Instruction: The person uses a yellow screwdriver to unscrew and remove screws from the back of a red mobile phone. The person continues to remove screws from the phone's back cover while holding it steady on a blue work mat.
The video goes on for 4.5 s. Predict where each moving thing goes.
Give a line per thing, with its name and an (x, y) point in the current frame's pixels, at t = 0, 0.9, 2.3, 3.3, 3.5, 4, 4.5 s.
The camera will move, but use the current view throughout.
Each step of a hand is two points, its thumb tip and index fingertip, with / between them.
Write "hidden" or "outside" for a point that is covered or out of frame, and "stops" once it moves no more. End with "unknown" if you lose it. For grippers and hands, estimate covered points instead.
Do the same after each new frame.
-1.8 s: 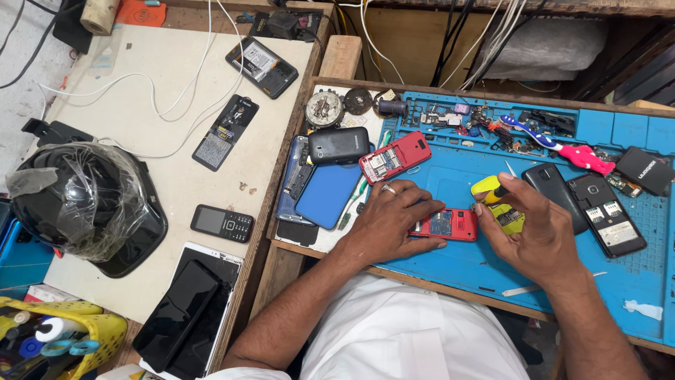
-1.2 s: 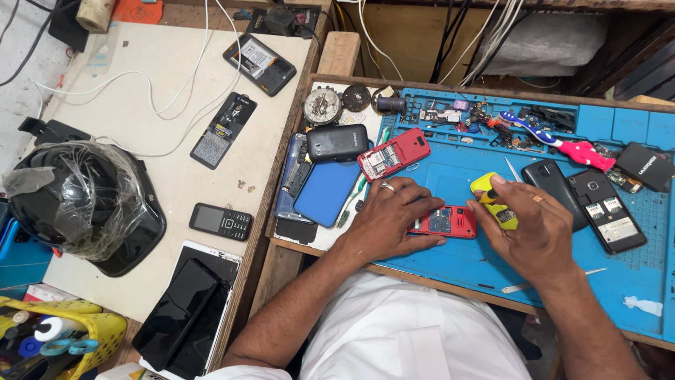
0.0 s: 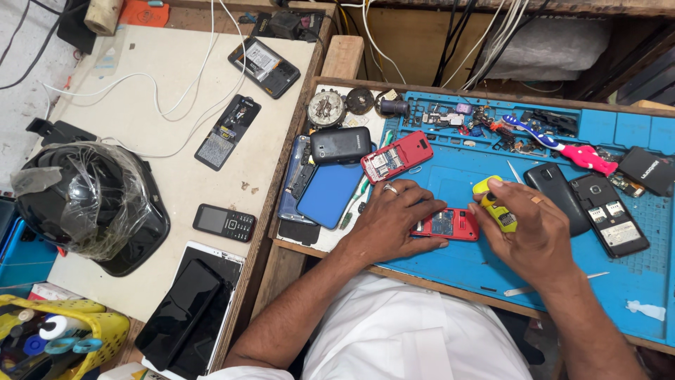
yellow and black screwdriver: (488, 199) (491, 195) (491, 190) (519, 185) (513, 187) (495, 194) (484, 201)
right hand: (473, 208)/(496, 184) (473, 204)/(507, 180) (474, 200)/(506, 166) (497, 196)/(546, 161) (493, 197)/(538, 160) (476, 203)/(515, 171) (475, 218)/(495, 179)

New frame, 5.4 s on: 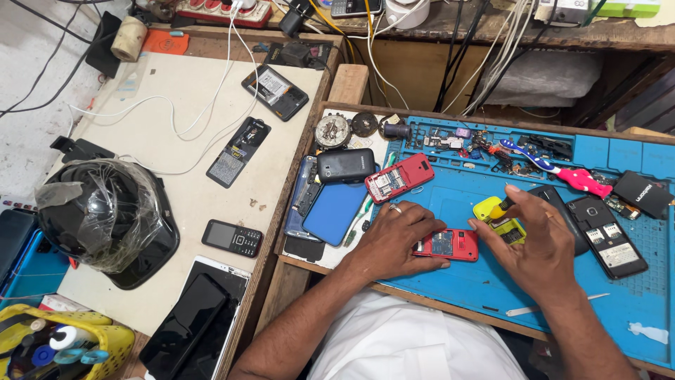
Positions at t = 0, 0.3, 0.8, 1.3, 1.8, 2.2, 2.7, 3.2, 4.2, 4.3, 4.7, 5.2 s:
right hand: (475, 224)/(512, 189) (476, 233)/(498, 195) (478, 231)/(501, 195) (477, 228)/(503, 191) (475, 231)/(494, 200) (476, 226)/(505, 193) (476, 223)/(508, 190) (478, 226)/(509, 193) (479, 235)/(498, 201) stops

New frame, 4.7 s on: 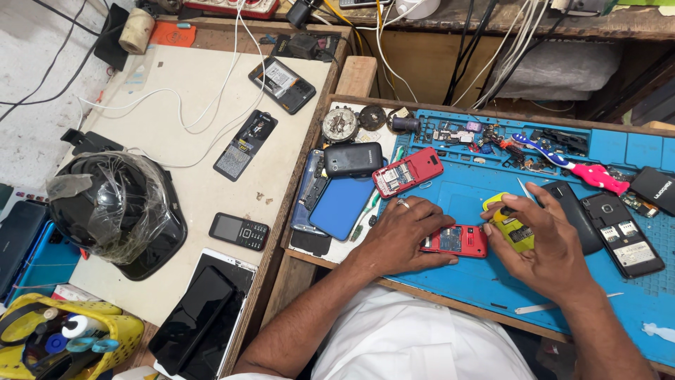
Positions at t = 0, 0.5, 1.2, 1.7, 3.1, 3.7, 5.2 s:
yellow and black screwdriver: (500, 215) (502, 212) (507, 208) (507, 210) (497, 215) (501, 213) (524, 200)
right hand: (487, 235)/(507, 200) (487, 230)/(510, 199) (488, 222)/(519, 189) (491, 224)/(521, 190) (484, 233)/(502, 200) (488, 232)/(509, 196) (506, 214)/(550, 170)

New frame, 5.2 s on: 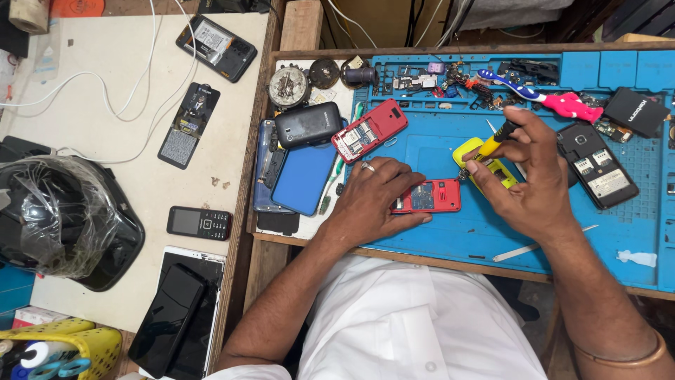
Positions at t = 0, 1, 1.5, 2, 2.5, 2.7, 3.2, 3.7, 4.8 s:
yellow and black screwdriver: (488, 148) (491, 146) (465, 169) (462, 167) (464, 164) (463, 167) (464, 165) (464, 164) (469, 161)
right hand: (472, 166)/(512, 112) (474, 163)/(515, 107) (451, 186)/(471, 155) (453, 186)/(467, 149) (453, 181)/(472, 145) (451, 186)/(468, 148) (452, 184)/(470, 147) (454, 184)/(471, 145) (454, 177)/(480, 139)

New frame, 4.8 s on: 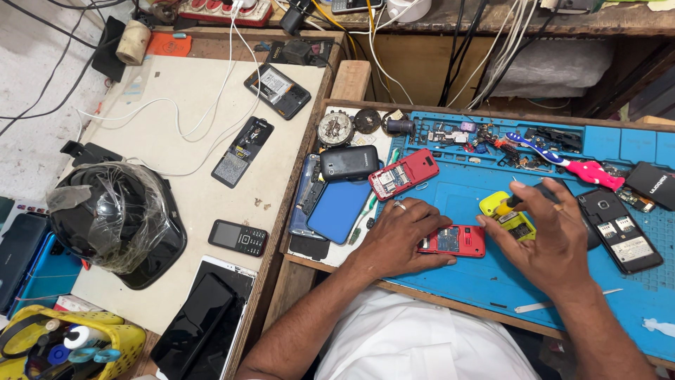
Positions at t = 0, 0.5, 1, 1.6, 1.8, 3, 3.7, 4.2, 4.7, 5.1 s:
yellow and black screwdriver: (503, 209) (505, 208) (506, 209) (505, 211) (498, 217) (506, 210) (536, 193) (553, 188) (527, 200) (527, 196)
right hand: (487, 223)/(515, 190) (486, 221)/(516, 189) (487, 222)/(518, 188) (488, 223)/(518, 190) (484, 233)/(506, 201) (488, 225)/(521, 187) (515, 211)/(568, 166) (529, 203)/(596, 160) (506, 215)/(550, 170) (505, 215)/(552, 171)

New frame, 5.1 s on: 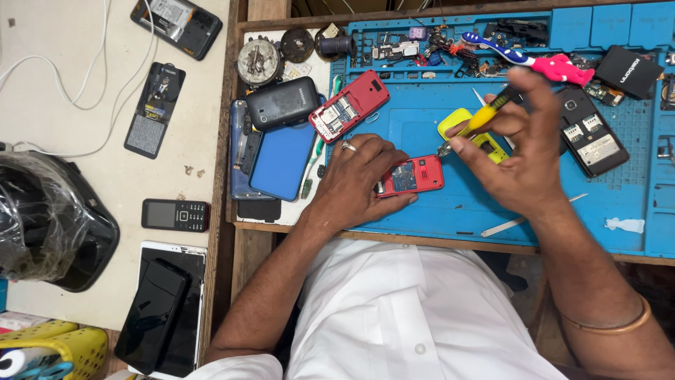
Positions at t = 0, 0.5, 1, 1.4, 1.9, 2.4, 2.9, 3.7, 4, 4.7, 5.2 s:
yellow and black screwdriver: (482, 117) (489, 113) (466, 128) (441, 161) (438, 164) (449, 152) (439, 160) (444, 153) (441, 154) (444, 151) (444, 149)
red phone with exposed circuit board: (407, 177) (406, 177) (403, 165) (395, 172) stops
left hand: (413, 202)/(404, 159) (408, 201)/(400, 160) (406, 189)/(394, 150) (405, 196)/(389, 155) stops
right hand: (460, 141)/(510, 82) (462, 140)/(522, 71) (450, 159)/(481, 93) (436, 181)/(445, 146) (432, 182)/(439, 149) (434, 171)/(456, 129) (431, 178)/(442, 143) (433, 172)/(450, 132) (431, 172)/(448, 132) (437, 176)/(449, 128) (439, 172)/(450, 123)

